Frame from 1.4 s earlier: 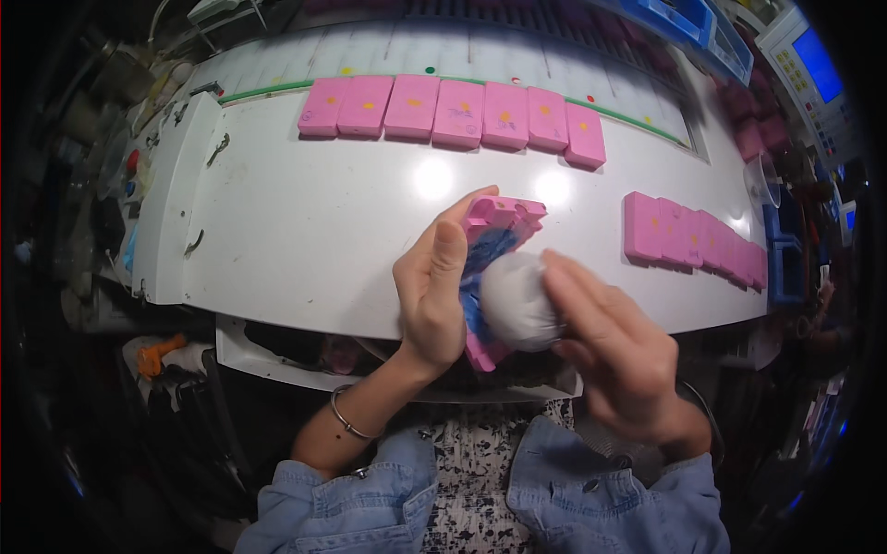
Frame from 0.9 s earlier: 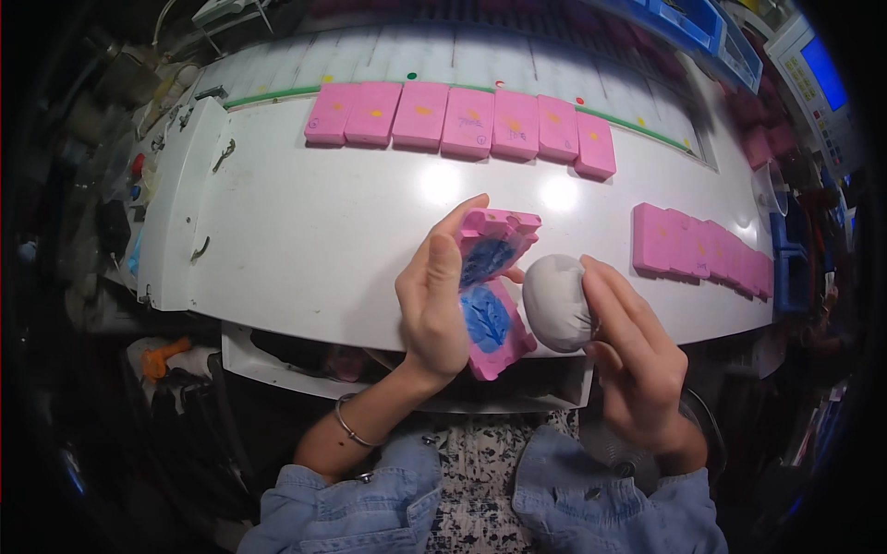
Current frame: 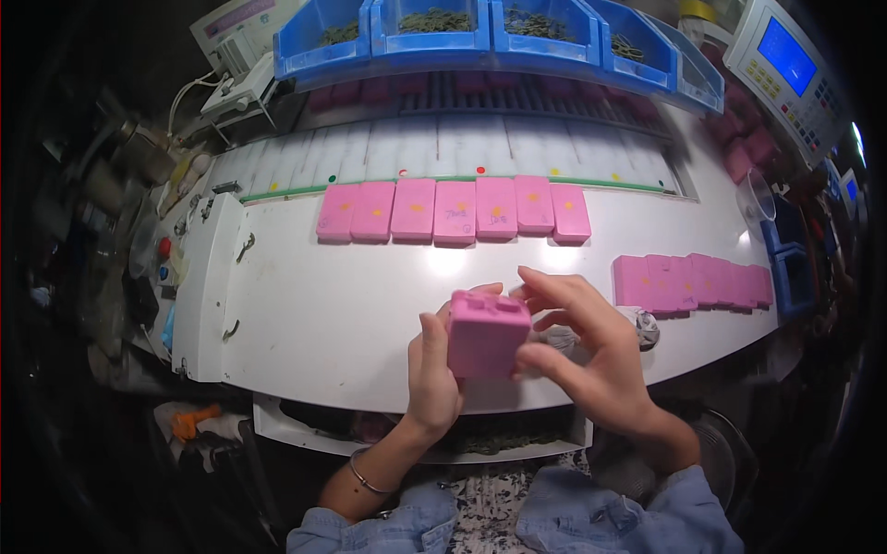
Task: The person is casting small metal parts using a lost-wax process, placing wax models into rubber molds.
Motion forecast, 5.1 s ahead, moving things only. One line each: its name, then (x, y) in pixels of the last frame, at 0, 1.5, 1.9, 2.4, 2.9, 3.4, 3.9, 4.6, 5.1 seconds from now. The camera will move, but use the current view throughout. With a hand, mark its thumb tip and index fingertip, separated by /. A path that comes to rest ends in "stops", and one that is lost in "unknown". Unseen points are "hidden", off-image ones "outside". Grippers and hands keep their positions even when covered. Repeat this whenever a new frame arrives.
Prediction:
pink rubber mold with blue cavity: (486, 334) (252, 140) hidden hidden hidden hidden hidden hidden hidden
pink rubber mold with yellow cavity: (570, 212) (573, 217) (533, 308) (532, 363) (491, 364) (494, 394) (496, 403) (505, 389) (477, 420)
olive openwork wax model: hidden hidden hidden hidden (481, 333) (498, 365) (505, 385) (513, 396) (537, 385)
left hand: (414, 307)/(493, 297) (262, 145)/(245, 147) (472, 265)/(502, 279) (503, 330)/(547, 326) (437, 311)/(509, 316) (462, 325)/(525, 378) (476, 338)/(528, 396) (490, 358)/(515, 412) (462, 337)/(515, 356)
right hand: (521, 357)/(522, 283) (584, 255)/(584, 182) (522, 345)/(530, 224) (515, 400)/(554, 327) (506, 469)/(490, 445) (517, 350)/(517, 326) (524, 370)/(525, 369) (526, 369)/(529, 373) (578, 355)/(556, 348)

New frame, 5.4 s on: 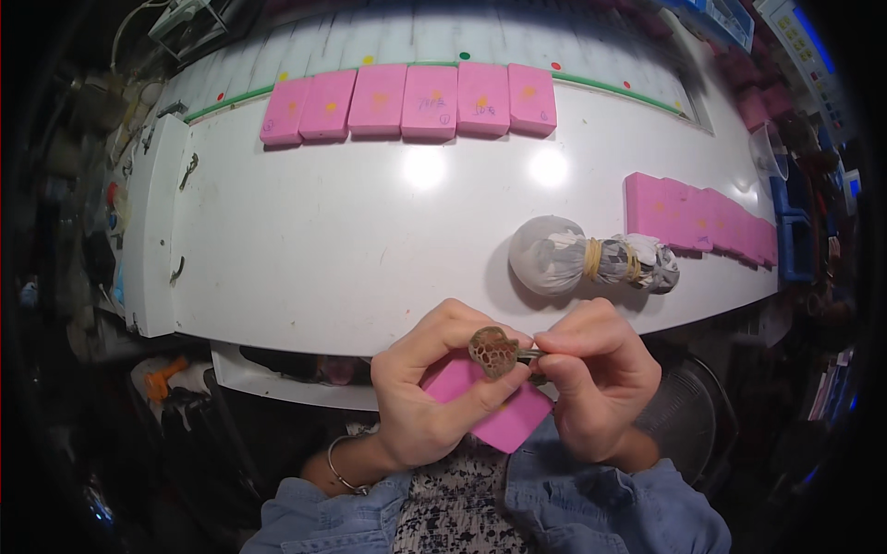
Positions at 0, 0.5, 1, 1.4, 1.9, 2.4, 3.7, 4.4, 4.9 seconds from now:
grey cloth powder pouch: (579, 259) (579, 259) (579, 259) (579, 259) (579, 259) (579, 259) (501, 243) (512, 229) (546, 248)
pink rubber mold with yellow cavity: (492, 404) (487, 408) (484, 402) (486, 400) (471, 386) (385, 346) (459, 287) (471, 284) (459, 264)
olive openwork wax model: (495, 352) (489, 347) (490, 344) (493, 349) (486, 329) hidden hidden hidden hidden
left hand: (514, 378)/(516, 337) (508, 374)/(507, 354) (506, 361)/(514, 349) (507, 368)/(514, 352) (492, 351)/(496, 337) (384, 289)/(400, 280) (397, 206)/(484, 237) (416, 199)/(499, 235) (405, 210)/(477, 206)
right hand: (530, 359)/(540, 339) (507, 380)/(534, 361) (513, 368)/(536, 350) (524, 370)/(533, 362) (542, 352)/(547, 355) (303, 115)/(322, 121) (552, 293)/(509, 250) (545, 287)/(526, 233) (587, 327)/(569, 238)

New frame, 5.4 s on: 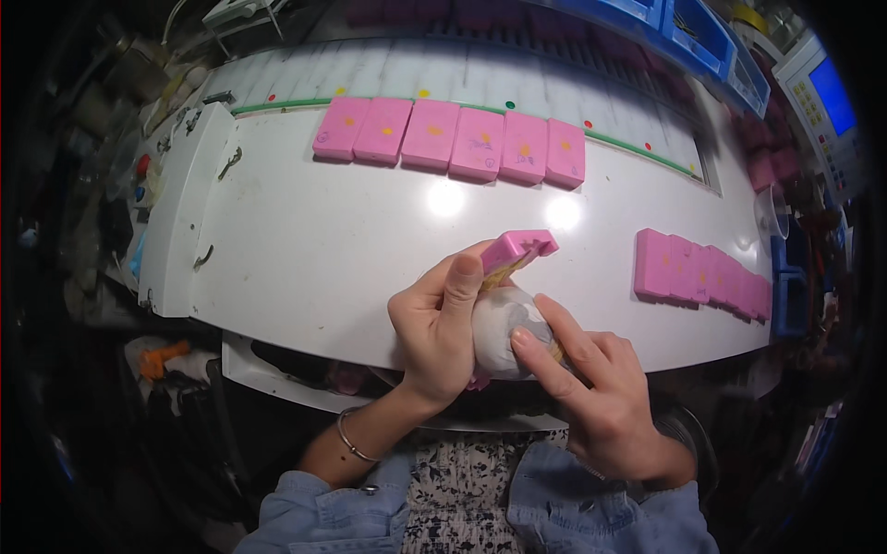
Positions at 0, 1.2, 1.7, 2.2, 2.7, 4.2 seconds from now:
grey cloth powder pouch: (511, 334) (570, 298) stops
pink rubber mold with yellow cavity: (506, 266) (475, 285) (461, 277) (430, 251) (532, 317) (296, 90)
left hand: (460, 255)/(505, 260) (418, 229)/(473, 245) (400, 226)/(450, 242) (394, 231)/(442, 229) (515, 327)/(513, 283) (287, 79)/(308, 96)
right hand: (575, 388)/(518, 339) (529, 382)/(532, 344) (483, 372)/(486, 354) (506, 363)/(510, 354) (546, 340)/(562, 304) (539, 182)/(537, 115)

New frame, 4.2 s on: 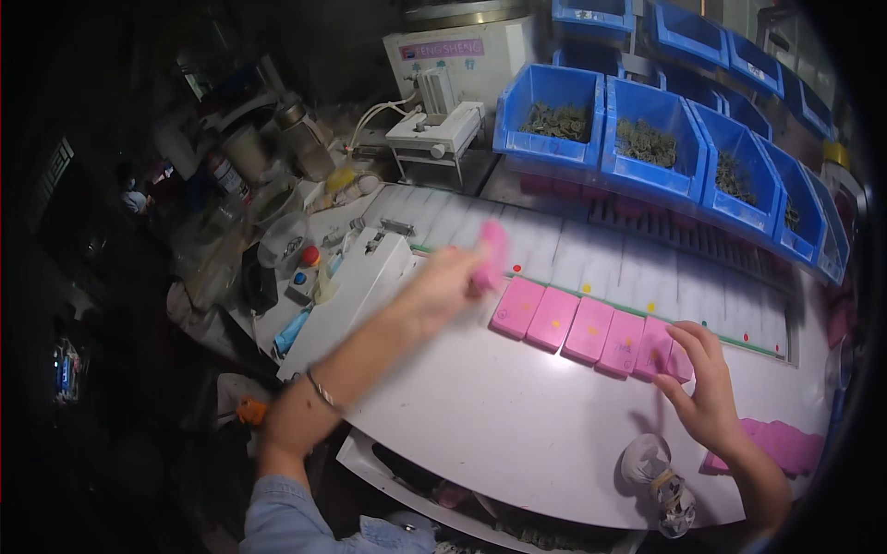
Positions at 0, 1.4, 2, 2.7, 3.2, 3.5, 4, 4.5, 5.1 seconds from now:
pink rubber mold with blue cavity: (681, 360) (599, 468) (586, 507) (581, 510) (584, 511) (552, 515) (561, 544) (564, 549) (556, 542)
olive openwork wax model: hidden (605, 451) (607, 494) (604, 498) (604, 507) (633, 505) (592, 503) (594, 517) (591, 505)
left hand: (484, 246)/(497, 265) (596, 418)/(631, 441) (604, 449)/(617, 500) (610, 450)/(617, 502) (614, 455)/(610, 501) (576, 437)/(615, 483) (603, 520)/(609, 506) (602, 529)/(613, 516) (590, 517)/(595, 512)
right hand: (660, 385)/(673, 332) (585, 532)/(614, 512) (639, 484)/(641, 475) (623, 494)/(626, 496) (627, 491)/(626, 492) (656, 503)/(650, 491) (605, 525)/(621, 510) (611, 525)/(623, 520) (608, 530)/(615, 541)

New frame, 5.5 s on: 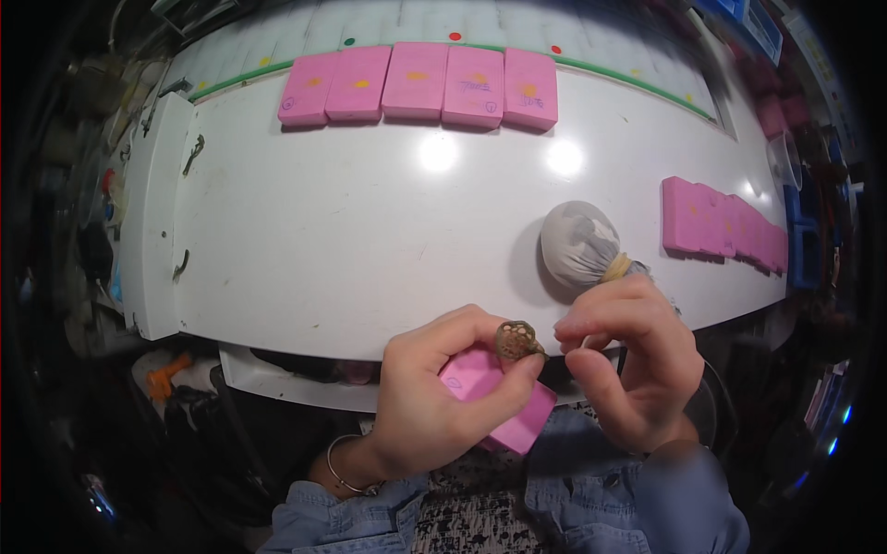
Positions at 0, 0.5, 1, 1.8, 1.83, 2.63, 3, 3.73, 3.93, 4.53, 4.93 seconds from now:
pink rubber mold with blue cavity: (496, 396) (495, 395) (494, 401) (485, 420) (485, 421) (482, 358) (477, 354) (480, 355) (480, 352) (444, 365) (451, 371)
olive openwork wax model: (516, 341) (524, 347) (548, 351) (542, 361) (542, 360) (539, 354) (540, 347) (540, 350) (538, 346) (492, 299) (482, 301)
left hand: (529, 368)/(522, 352) (532, 371)/(525, 353) (523, 367)/(516, 342) (499, 383)/(489, 384) (498, 382)/(490, 385) (518, 391)/(525, 398) (511, 385)/(522, 388) (517, 385)/(524, 388) (511, 385)/(521, 382) (460, 322)/(454, 313) (458, 300)/(467, 290)
right hand: (565, 346)/(574, 317) (544, 344)/(543, 304) (560, 357)/(561, 332) (555, 414)/(564, 392) (554, 423)/(564, 401) (541, 367)/(564, 352) (555, 359)/(579, 349) (548, 352)/(568, 343) (550, 353)/(573, 347) (523, 379)/(516, 359) (516, 303)/(493, 271)

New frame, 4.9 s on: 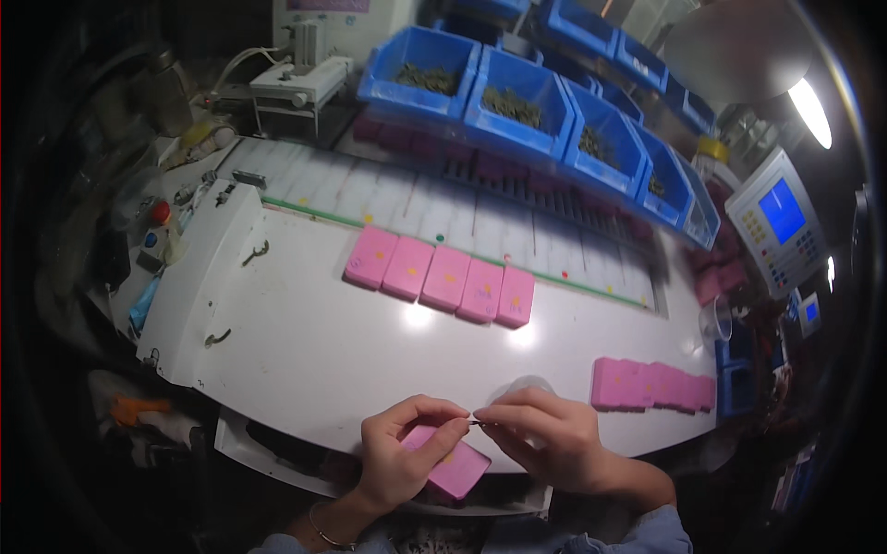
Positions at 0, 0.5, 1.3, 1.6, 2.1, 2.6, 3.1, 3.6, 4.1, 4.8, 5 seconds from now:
grey cloth powder pouch: (529, 389) (529, 389) (535, 395) (483, 410) (506, 394) (545, 387) (516, 398) (492, 438) (526, 406) (538, 391) (538, 391)
pink rubber mold with blue cavity: (448, 463) (408, 442) (470, 430) (470, 446) (478, 428) (478, 419) (483, 427) (488, 400) (473, 400) (515, 416) (502, 409)
left hand: (459, 420)/(463, 416) (332, 377)/(413, 381) (447, 375)/(493, 395) (433, 370)/(482, 390) (445, 367)/(491, 394) (455, 368)/(496, 394) (465, 375)/(501, 399) (461, 385)/(487, 374) (455, 363)/(475, 362) (517, 428)/(505, 390) (498, 414)/(496, 388)
right hand: (495, 423)/(488, 404) (434, 298)/(414, 285) (549, 438)/(544, 386) (514, 443)/(495, 407) (524, 432)/(515, 401) (544, 431)/(546, 398) (540, 441)/(535, 397) (540, 476)/(510, 429) (557, 452)/(531, 409) (523, 431)/(534, 406) (508, 428)/(517, 402)

